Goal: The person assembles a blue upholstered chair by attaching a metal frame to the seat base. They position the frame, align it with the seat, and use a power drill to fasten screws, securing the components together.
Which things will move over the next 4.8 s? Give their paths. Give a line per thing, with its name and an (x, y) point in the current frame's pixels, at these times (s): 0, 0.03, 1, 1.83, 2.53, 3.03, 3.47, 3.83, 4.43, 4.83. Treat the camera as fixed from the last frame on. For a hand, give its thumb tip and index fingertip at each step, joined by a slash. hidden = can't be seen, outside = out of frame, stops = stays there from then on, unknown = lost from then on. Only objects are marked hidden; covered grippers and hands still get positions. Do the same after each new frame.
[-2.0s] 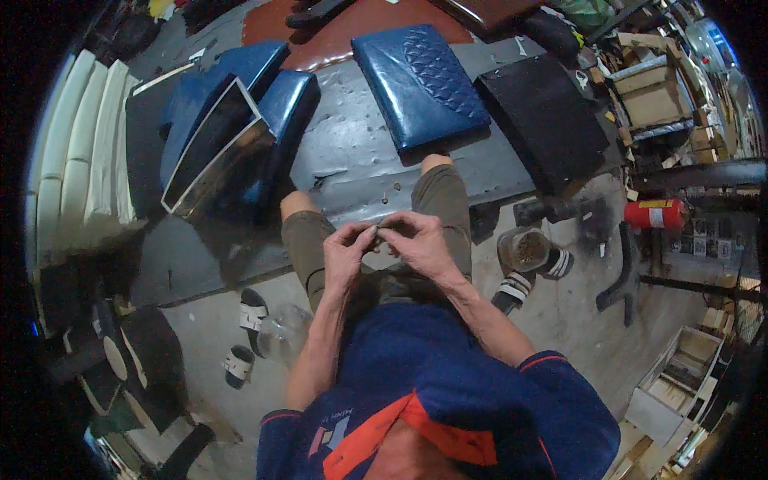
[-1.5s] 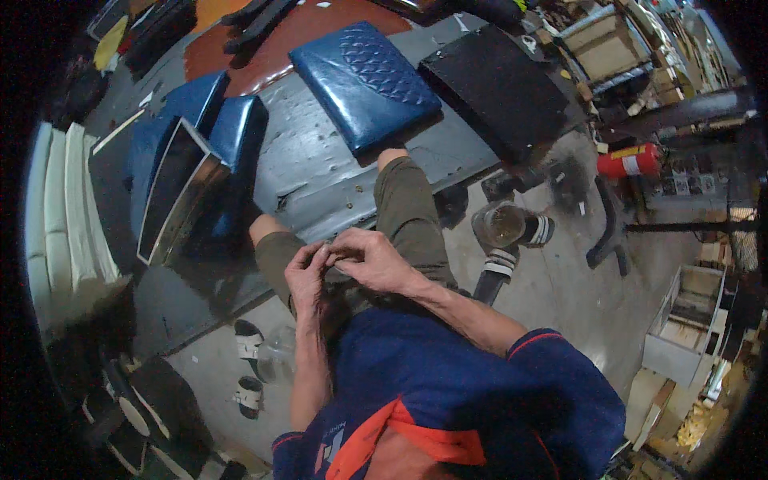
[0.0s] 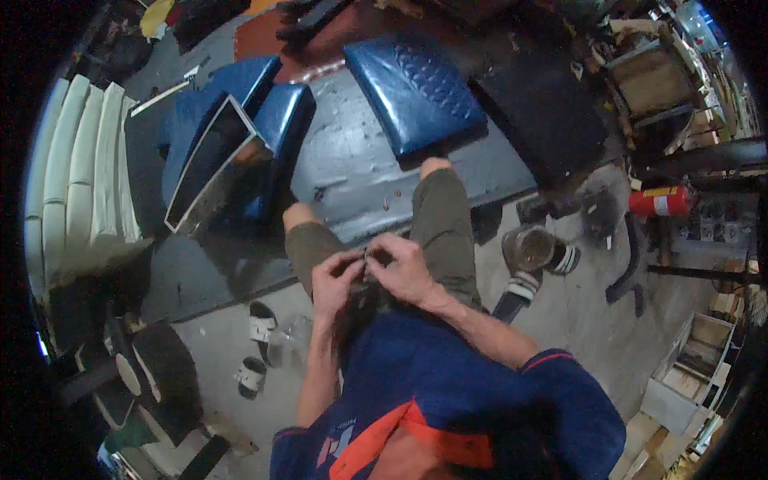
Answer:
left hand: (358, 263)/(361, 256) (354, 261)/(358, 253) (349, 246)/(354, 239) (353, 252)/(355, 242) (351, 255)/(352, 245) (356, 261)/(359, 254) (348, 272)/(349, 263) (301, 280)/(300, 272) (325, 280)/(303, 274) (326, 280)/(301, 274)
right hand: (372, 261)/(375, 251) (372, 256)/(375, 247) (364, 251)/(361, 245) (367, 259)/(365, 251) (360, 257)/(360, 249) (365, 260)/(366, 252) (368, 251)/(370, 243) (393, 199)/(394, 198) (436, 185)/(446, 173) (447, 196)/(462, 182)

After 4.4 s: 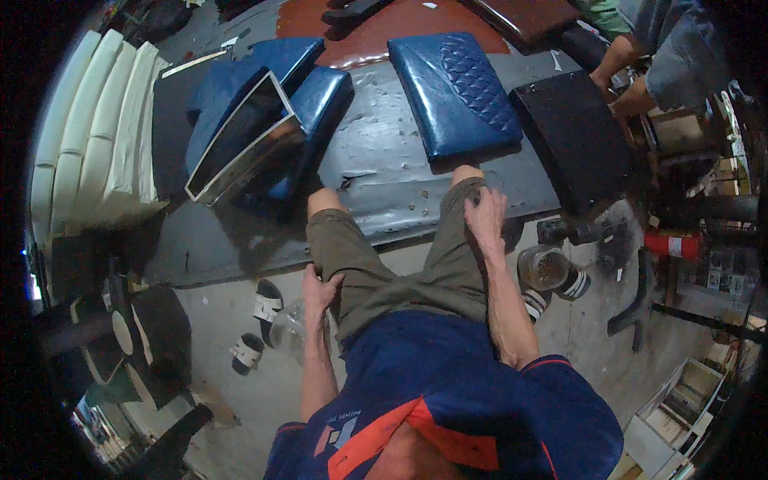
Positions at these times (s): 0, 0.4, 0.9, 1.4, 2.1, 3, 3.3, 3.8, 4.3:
trapezoid chrome metal frame: (247, 138) (247, 138) (247, 138) (247, 138) (247, 138) (317, 159) (369, 184) (467, 120) (467, 87)
blue upholstered chair side panel: (240, 86) (240, 86) (240, 86) (240, 86) (240, 86) (240, 86) (240, 86) (240, 86) (240, 106)
left hand: (341, 276)/(319, 266) (342, 276)/(318, 266) (344, 267)/(315, 256) (349, 261)/(314, 252) (234, 197)/(200, 187) (277, 224)/(320, 202) (333, 233)/(386, 230) (190, 186)/(192, 194) (178, 165)/(186, 171)
right hand: (465, 200)/(476, 189) (474, 212)/(490, 200) (473, 211)/(493, 198) (469, 206)/(494, 197) (470, 208)/(496, 197) (413, 207)/(422, 187) (397, 211)/(389, 197) (489, 142)/(480, 143) (474, 106)/(486, 103)

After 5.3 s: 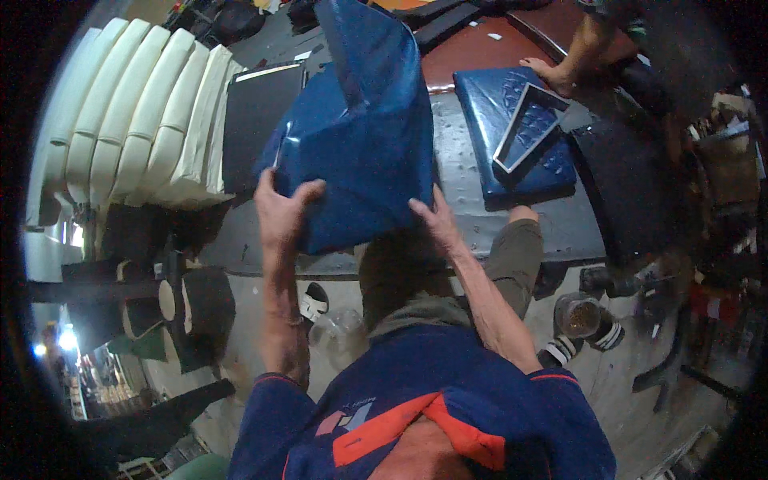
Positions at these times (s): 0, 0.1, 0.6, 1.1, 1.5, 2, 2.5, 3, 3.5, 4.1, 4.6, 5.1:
trapezoid chrome metal frame: (529, 130) (529, 130) (538, 126) (537, 120) (439, 122) (412, 118) (436, 110) (435, 97) (460, 79) (455, 97) (399, 129) (449, 128)
blue upholstered chair side panel: (360, 144) (396, 152) (436, 170) (425, 171) (421, 191) (421, 197) (433, 199) (433, 199) (434, 181) (427, 184) (433, 211) (433, 211)
left hand: (321, 182)/(293, 166) (362, 193)/(326, 171) (419, 240)/(388, 213) (438, 231)/(403, 201) (451, 222)/(423, 192) (447, 220)/(422, 188) (431, 142)/(406, 134) (420, 128)/(416, 105) (463, 219)/(444, 183) (446, 214)/(420, 182) (433, 166)/(406, 147) (445, 199)/(430, 185)
right hand: (417, 200)/(421, 181) (424, 216)/(430, 203) (523, 165)/(539, 177) (536, 144)/(547, 143) (456, 152)/(490, 130) (422, 155)/(453, 128) (425, 169)/(435, 154) (447, 115)/(471, 93) (462, 77)/(488, 85) (441, 135)/(457, 120) (445, 141)/(449, 122) (448, 126)/(447, 122)

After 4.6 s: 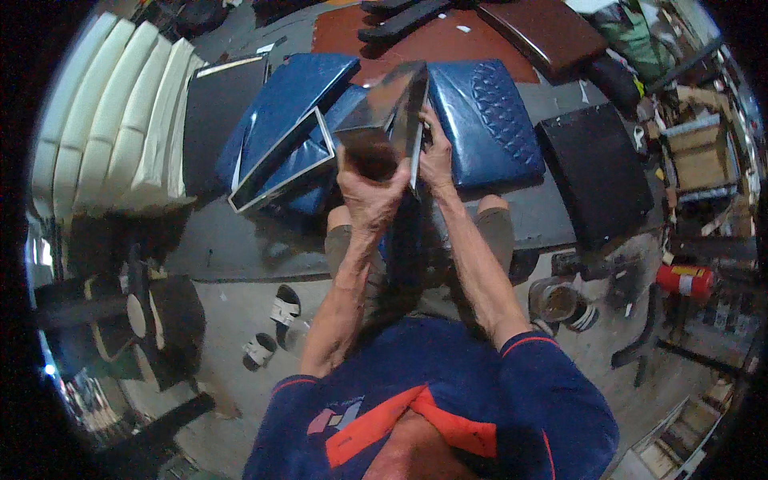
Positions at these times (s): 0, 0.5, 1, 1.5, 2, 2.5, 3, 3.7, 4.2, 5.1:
trapezoid chrome metal frame: (386, 124) (412, 125) (390, 130) (403, 130) (402, 128) (376, 139) (382, 158) (365, 172) (354, 183) (372, 176)
blue upholstered chair side panel: (404, 210) (404, 210) (404, 210) (411, 200) (406, 198) (390, 194) (379, 205) (373, 220) (369, 224) (374, 215)
left hand: (413, 161)/(385, 142) (420, 194)/(404, 180) (406, 187)/(379, 190) (396, 178)/(363, 160) (394, 184)/(368, 154) (380, 194)/(353, 162) (338, 214)/(332, 183) (338, 222)/(317, 193) (338, 223)/(314, 200) (340, 229)/(322, 208)
right hand: (419, 135)/(424, 115) (420, 119)/(418, 116) (400, 140)/(412, 126) (397, 222)/(400, 236) (390, 221)/(394, 233) (356, 234)/(364, 240) (328, 258)/(331, 260) (417, 92)/(423, 89) (417, 95)/(422, 98) (398, 92)/(411, 88)

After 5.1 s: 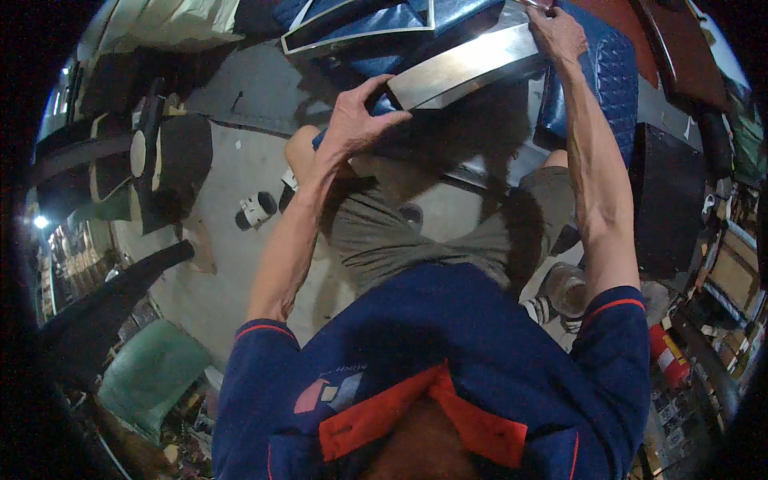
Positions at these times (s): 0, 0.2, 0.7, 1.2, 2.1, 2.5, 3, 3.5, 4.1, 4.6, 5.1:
trapezoid chrome metal frame: (466, 68) (466, 71) (468, 69) (448, 56) (468, 66) (488, 80) (523, 115) (524, 108) (514, 83) (509, 74) (507, 76)
left hand: (405, 109)/(392, 78) (395, 100)/(389, 85) (395, 103)/(393, 75) (408, 95)/(403, 52) (470, 80)/(460, 56) (482, 111)/(491, 82) (501, 162)/(502, 138) (493, 144)/(505, 110) (475, 111)/(487, 95) (478, 108)/(484, 95) (480, 111)/(490, 88)
right hand: (532, 3)/(544, 7) (538, 4)/(550, 11) (539, 7)/(548, 10) outside (546, 4)/(542, 7) (549, 38)/(554, 57) (591, 85)/(576, 89) (585, 101)/(566, 97) (578, 60)/(561, 69) (575, 50)/(563, 63) (573, 55)/(558, 64)

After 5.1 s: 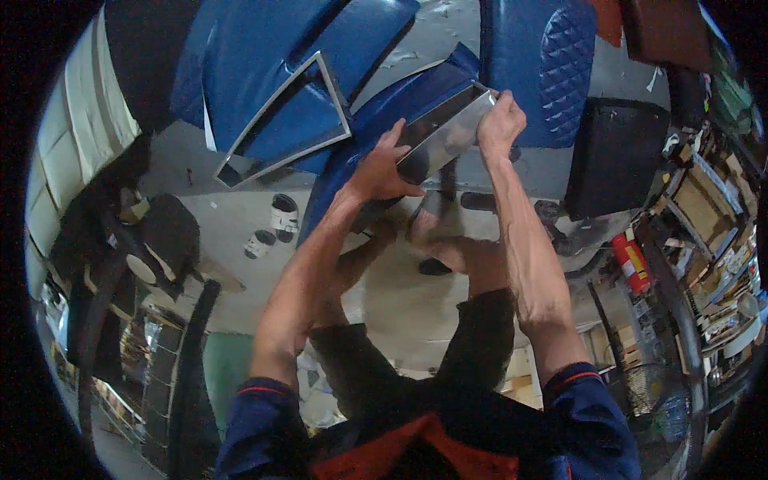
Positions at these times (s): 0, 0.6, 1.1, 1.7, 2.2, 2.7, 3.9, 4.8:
trapezoid chrome metal frame: (434, 138) (423, 141) (399, 127) (394, 122) (375, 120) (362, 113) (353, 107) (376, 150)
left hand: (415, 192)/(420, 151) (408, 187)/(400, 142) (385, 167)/(382, 136) (378, 164)/(378, 130) (383, 174)/(384, 147) (345, 113)/(353, 115) (354, 151)/(344, 146) (324, 207)/(317, 192)
right hand: (508, 91)/(490, 92) (418, 129)/(446, 137) (400, 113)/(434, 117) (391, 107)/(426, 111) (352, 180)/(364, 170) (358, 170)/(366, 162) (362, 163)/(364, 159) (442, 47)/(443, 44)

